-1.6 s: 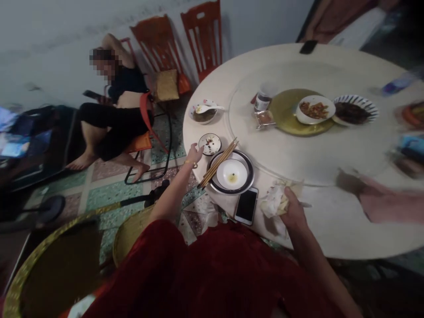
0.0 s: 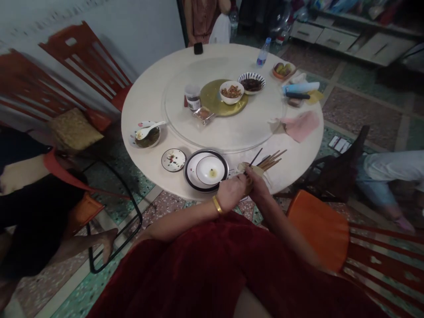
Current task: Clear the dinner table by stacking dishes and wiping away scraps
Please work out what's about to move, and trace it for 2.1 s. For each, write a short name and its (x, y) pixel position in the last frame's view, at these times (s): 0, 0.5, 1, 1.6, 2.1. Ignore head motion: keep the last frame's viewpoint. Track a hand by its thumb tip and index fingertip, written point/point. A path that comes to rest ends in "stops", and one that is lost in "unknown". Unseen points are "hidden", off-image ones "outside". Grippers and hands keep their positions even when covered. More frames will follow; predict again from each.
bundle of wooden chopsticks: (262, 165) (254, 174) (233, 178) stops
small white dish with food scraps: (173, 160) (173, 160) (167, 161) (206, 168) hidden
crumpled white tissue: (242, 170) (253, 170) (230, 174) (229, 169) (230, 169)
left hand: (239, 182)/(239, 181) (175, 166)/(169, 159) (165, 166)/(162, 161) (197, 170)/(195, 158) unknown
right hand: (246, 168)/(245, 167) (245, 166)/(247, 168) (225, 174)/(226, 175) (224, 174)/(224, 174) (223, 170)/(224, 174)

